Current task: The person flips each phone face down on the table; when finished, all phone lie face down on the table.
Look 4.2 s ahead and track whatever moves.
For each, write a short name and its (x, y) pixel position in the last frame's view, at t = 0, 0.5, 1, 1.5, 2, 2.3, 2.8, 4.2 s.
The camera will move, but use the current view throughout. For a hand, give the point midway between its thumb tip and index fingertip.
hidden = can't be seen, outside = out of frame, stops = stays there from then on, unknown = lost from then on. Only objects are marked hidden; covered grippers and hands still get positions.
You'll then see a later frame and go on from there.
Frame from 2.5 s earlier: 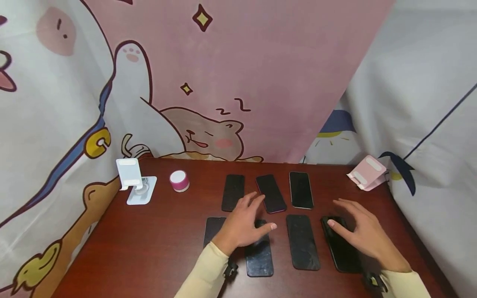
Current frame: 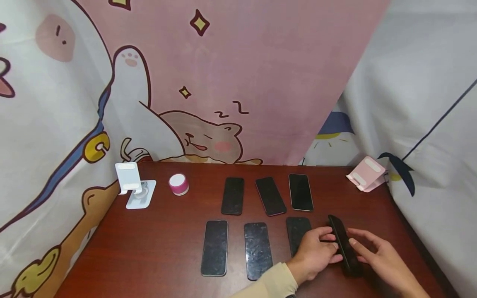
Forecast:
large dark gray phone: (342, 245) (347, 244) (353, 247) (353, 245) (347, 245) (345, 244) (344, 243) (336, 235)
left hand: (344, 239) (351, 245) (353, 250) (346, 238) (341, 240) (343, 241) (341, 238) (306, 226)
right hand: (354, 234) (351, 235) (360, 236) (363, 234) (365, 234) (363, 237) (365, 238) (327, 228)

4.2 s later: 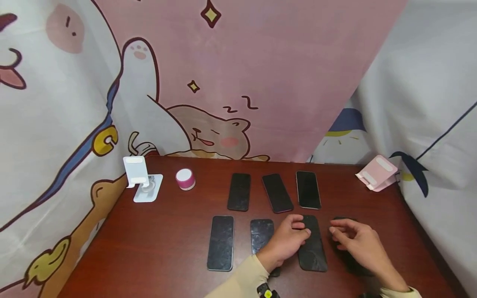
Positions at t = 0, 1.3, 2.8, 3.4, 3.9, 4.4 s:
black phone: (311, 243) (312, 239) (326, 242) (323, 242) (318, 241) (318, 243)
right hand: (335, 227) (322, 231) (332, 231) (330, 228) (329, 232) (332, 236)

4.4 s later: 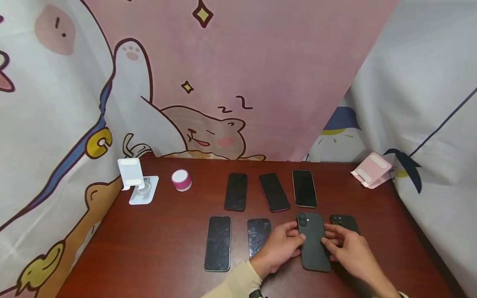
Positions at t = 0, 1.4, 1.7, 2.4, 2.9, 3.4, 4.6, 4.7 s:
black phone with scuffed screen: (259, 240) (259, 240) (259, 240) (261, 247) (261, 247) (262, 244) (269, 239) (268, 239)
left hand: (308, 231) (275, 225) (262, 227) (256, 232) (254, 231) (260, 228) (269, 233) (267, 233)
right hand: (328, 234) (301, 222) (288, 225) (278, 233) (277, 234) (270, 233) (276, 225) (275, 225)

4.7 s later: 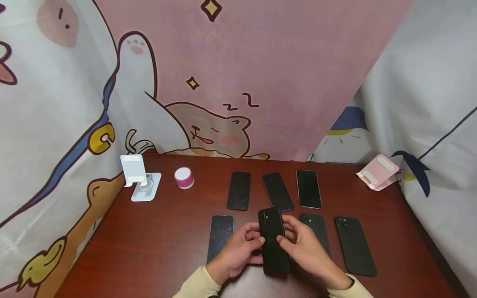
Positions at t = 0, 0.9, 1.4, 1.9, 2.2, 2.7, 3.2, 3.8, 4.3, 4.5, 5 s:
light blue phone: (220, 239) (220, 239) (220, 239) (220, 239) (220, 239) (220, 239) (220, 239) (220, 240) (223, 240) (227, 240) (241, 243)
left hand: (271, 234) (269, 234) (269, 236) (270, 234) (262, 231) (229, 226) (215, 228) (214, 224) (220, 223) (226, 223) (243, 232)
right hand: (280, 227) (289, 232) (289, 237) (291, 233) (287, 230) (264, 226) (242, 232) (239, 232) (236, 235) (239, 232) (247, 232)

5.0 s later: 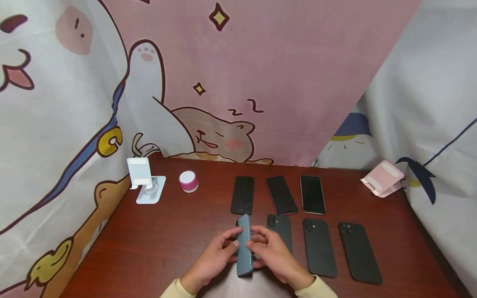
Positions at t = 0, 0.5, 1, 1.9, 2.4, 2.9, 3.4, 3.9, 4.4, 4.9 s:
left hand: (246, 236) (240, 233) (239, 235) (237, 236) (238, 230) (235, 218) (238, 198) (240, 190) (240, 187) (248, 182)
right hand: (251, 236) (254, 235) (256, 235) (254, 242) (255, 239) (258, 227) (262, 203) (257, 192) (256, 188) (254, 184)

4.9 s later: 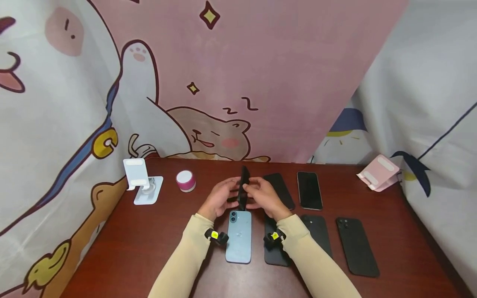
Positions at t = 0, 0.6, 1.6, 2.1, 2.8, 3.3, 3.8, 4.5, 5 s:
small black phone: (244, 188) (248, 188) (248, 188) (251, 190) stops
left hand: (245, 181) (246, 183) (244, 183) (247, 183) (248, 184) (264, 181) (277, 186) (276, 183) (282, 183)
right hand: (251, 182) (255, 183) (261, 182) (263, 184) (264, 186) (277, 181) (290, 183) (293, 185) (286, 185)

